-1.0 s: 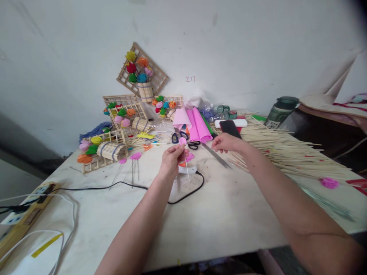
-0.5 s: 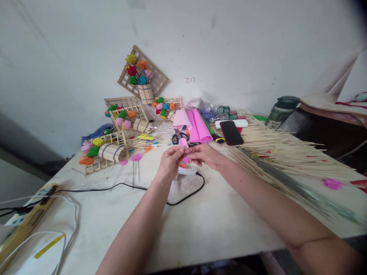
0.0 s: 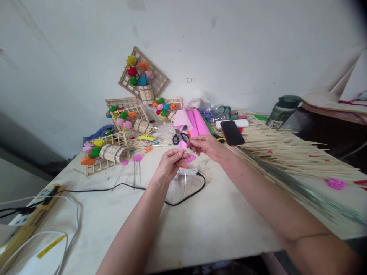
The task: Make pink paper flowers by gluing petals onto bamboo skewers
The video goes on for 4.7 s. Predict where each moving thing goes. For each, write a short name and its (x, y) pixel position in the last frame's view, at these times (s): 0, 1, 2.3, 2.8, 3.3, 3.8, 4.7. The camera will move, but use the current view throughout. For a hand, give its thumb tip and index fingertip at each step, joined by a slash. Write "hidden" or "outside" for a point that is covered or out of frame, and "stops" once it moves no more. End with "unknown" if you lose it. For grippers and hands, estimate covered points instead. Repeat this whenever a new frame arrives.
pink paper flower on skewer: (183, 151) (179, 149) (175, 148) (174, 147) stops
left hand: (184, 152)/(183, 152) (180, 150)/(179, 150) (177, 147)/(177, 146) (176, 146)/(175, 145) (176, 146)/(175, 144) stops
right hand: (192, 143)/(189, 143) (186, 149)/(186, 153) (186, 159)/(185, 162) (184, 161)/(184, 164) (185, 161)/(184, 164) (182, 163)/(184, 169) (181, 163)/(183, 167)

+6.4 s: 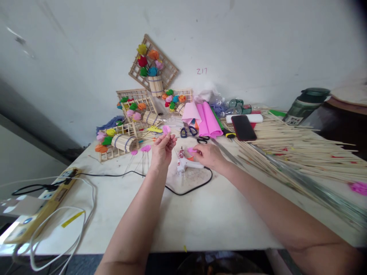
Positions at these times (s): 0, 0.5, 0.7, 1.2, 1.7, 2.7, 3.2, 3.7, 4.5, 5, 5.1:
pink paper flower on skewer: (168, 134) (168, 137) (160, 135) (176, 145) (182, 146) stops
white hot glue gun: (188, 163) (185, 163) (185, 160) (204, 135) (203, 143) stops
left hand: (171, 135)/(171, 135) (170, 138)/(169, 138) (161, 136)/(161, 135) (176, 143)/(177, 142) (183, 145)/(183, 145) stops
right hand: (194, 152)/(193, 153) (192, 170)/(188, 157) (194, 163)/(191, 156) (201, 145)/(197, 142) (201, 151)/(203, 159) (204, 146)/(204, 159) stops

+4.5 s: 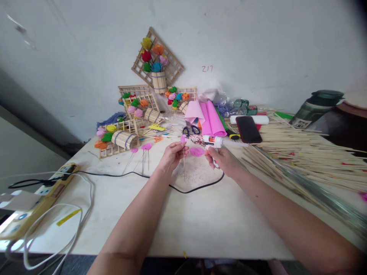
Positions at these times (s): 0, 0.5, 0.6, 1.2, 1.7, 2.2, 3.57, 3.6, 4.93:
pink paper flower on skewer: (183, 145) (185, 146) (185, 146) (184, 144) (184, 144) (183, 144) (156, 133) (156, 132) (185, 134)
white hot glue gun: (209, 141) (208, 141) (208, 141) (205, 143) (205, 142) (204, 143) (187, 161) (187, 162) (191, 165)
left hand: (185, 145)/(185, 145) (187, 145)/(186, 146) (186, 145)/(186, 146) (185, 145)/(185, 145) (186, 144)/(186, 144) (184, 144)/(185, 143) (157, 135)/(157, 133) (158, 135)/(157, 132) (185, 134)/(186, 132)
right hand: (208, 147)/(210, 160) (206, 147)/(209, 159) (207, 147)/(209, 159) (204, 150)/(208, 162) (203, 149)/(208, 162) (203, 150)/(207, 160) (191, 167)/(190, 156) (190, 168)/(190, 157) (200, 148)/(198, 146)

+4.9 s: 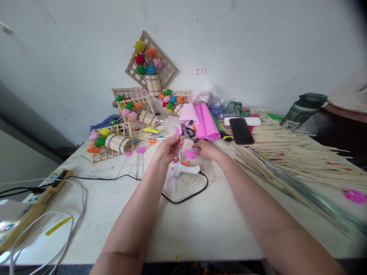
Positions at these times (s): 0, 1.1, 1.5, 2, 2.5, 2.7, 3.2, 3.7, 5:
pink paper flower on skewer: (179, 137) (181, 139) (187, 142) (187, 142) stops
pink paper petal: (193, 153) (197, 136) (190, 135) stops
left hand: (179, 137)/(180, 136) (182, 140)/(183, 139) (186, 143)/(188, 141) (187, 143)/(189, 141) (188, 143)/(190, 141) (188, 143)/(190, 141) stops
right hand: (195, 151)/(192, 148) (196, 135)/(197, 136) (191, 133)/(193, 132) (189, 134)/(192, 134) (189, 134)/(193, 135) (189, 134)/(193, 135) (187, 134)/(189, 138) stops

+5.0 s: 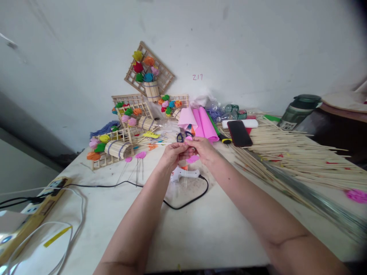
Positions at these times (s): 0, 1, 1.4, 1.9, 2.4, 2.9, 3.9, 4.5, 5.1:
right hand: (185, 140)/(189, 144) (186, 138)/(190, 141) (187, 138)/(190, 141) (185, 140)/(187, 141) (187, 137)/(186, 140) (187, 137)/(186, 139) (188, 137)/(189, 142) (190, 134)/(190, 138) (189, 134)/(189, 137)

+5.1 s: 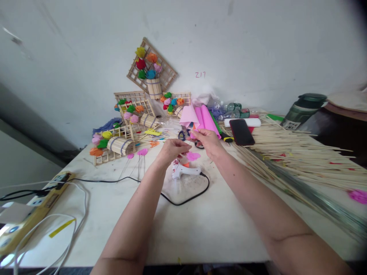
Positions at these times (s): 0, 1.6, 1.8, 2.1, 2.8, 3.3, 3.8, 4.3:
pink paper flower on skewer: (190, 143) hidden hidden hidden hidden (139, 155) stops
pink paper petal: (193, 136) hidden hidden hidden hidden (139, 152) stops
bamboo skewer: hidden hidden hidden (152, 126) (159, 128) (169, 134) (171, 135) (178, 140)
pink paper petal: hidden (195, 156) (195, 156) (195, 156) (195, 156) (195, 156) (195, 156) (193, 142)
left hand: (192, 147)/(189, 149) (145, 143)/(140, 143) unknown
right hand: (191, 131)/(191, 134) (206, 133)/(206, 134) (209, 140)/(208, 139) (203, 152)/(197, 149) (202, 156)/(196, 153) (200, 155)/(198, 155) (201, 152)/(200, 153) (197, 143)/(195, 144)

